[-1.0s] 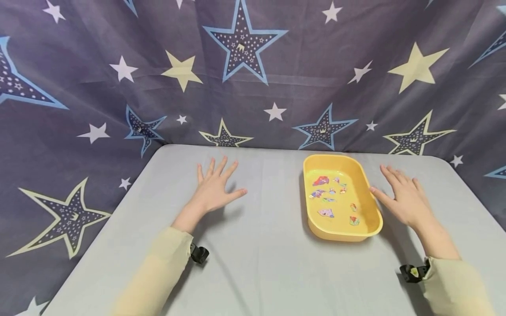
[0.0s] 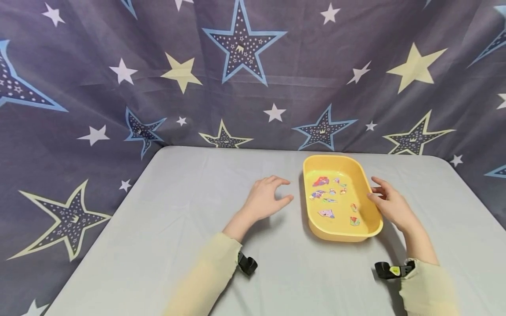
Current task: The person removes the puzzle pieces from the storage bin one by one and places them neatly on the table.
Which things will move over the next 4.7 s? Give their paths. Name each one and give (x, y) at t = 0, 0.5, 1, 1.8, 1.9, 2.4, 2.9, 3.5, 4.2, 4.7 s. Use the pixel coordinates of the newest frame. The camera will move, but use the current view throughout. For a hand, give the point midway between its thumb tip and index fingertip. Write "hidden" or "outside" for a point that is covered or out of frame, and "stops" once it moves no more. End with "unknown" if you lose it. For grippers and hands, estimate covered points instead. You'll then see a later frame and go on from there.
lilac and pink puzzle piece: (327, 213) (327, 213) (327, 213) (327, 213) (327, 213) (330, 216) (333, 211) (333, 202) (326, 191) (311, 183)
left hand: (286, 188) (314, 194) (329, 207) (325, 214) (325, 214) (326, 212) (328, 211) (329, 203) (321, 191) (306, 182)

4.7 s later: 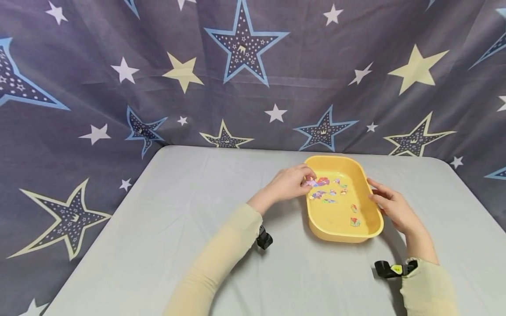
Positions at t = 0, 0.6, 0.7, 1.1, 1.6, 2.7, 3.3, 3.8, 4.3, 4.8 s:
lilac and pink puzzle piece: (312, 183) (298, 179) (297, 178) (292, 177) (288, 176) stops
left hand: (307, 182) (295, 178) (293, 177) (288, 176) (283, 175) (282, 175) (287, 172) (307, 173) (331, 190) (345, 210)

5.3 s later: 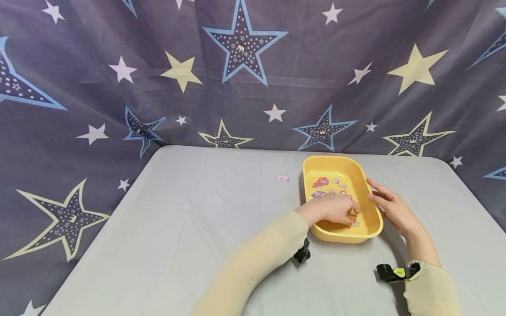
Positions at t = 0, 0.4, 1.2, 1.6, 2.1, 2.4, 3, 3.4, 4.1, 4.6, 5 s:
red and green puzzle piece: (355, 221) (355, 221) (348, 216) (345, 204) (333, 193) (325, 186) (303, 179) (291, 178) (272, 178) stops
left hand: (350, 220) (349, 224) (344, 216) (339, 206) (328, 195) (322, 188) (299, 179) (287, 178) (267, 178) stops

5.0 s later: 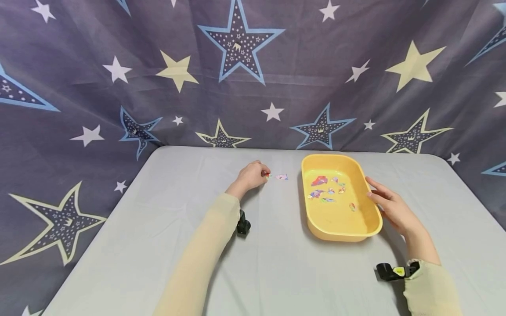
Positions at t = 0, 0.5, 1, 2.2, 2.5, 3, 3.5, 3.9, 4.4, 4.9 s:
left hand: (263, 176) (271, 174) (290, 174) (341, 198) (345, 203) (345, 209) (343, 211) (341, 212) (339, 208) (341, 204)

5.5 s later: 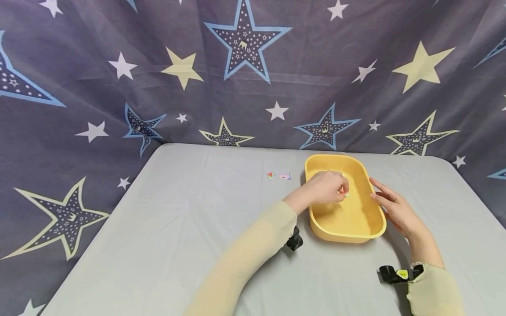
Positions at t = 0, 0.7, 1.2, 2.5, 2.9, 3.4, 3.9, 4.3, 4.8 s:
small orange striped puzzle piece: (344, 193) (323, 181) (304, 178) (263, 174) stops
left hand: (338, 194) (318, 181) (299, 178) (259, 173) (255, 174) (255, 175) (255, 174) (260, 168) (285, 166)

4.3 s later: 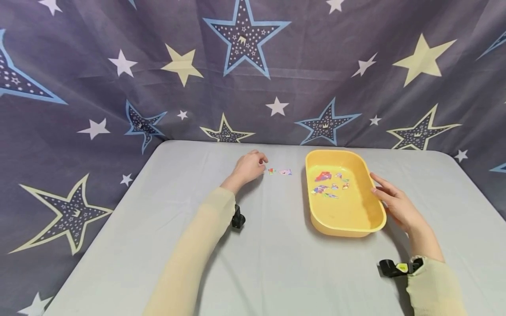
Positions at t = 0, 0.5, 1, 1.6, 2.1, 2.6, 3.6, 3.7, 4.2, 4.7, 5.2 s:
slim blue and green puzzle piece: (331, 196) (331, 196) (331, 196) (331, 196) (331, 196) (332, 197) (337, 194) (336, 194) (326, 182) (305, 169) (283, 167)
left hand: (261, 164) (285, 162) (320, 177) (330, 193) (323, 195) (323, 196) (328, 195) (328, 194) (318, 181) (297, 169) (273, 167)

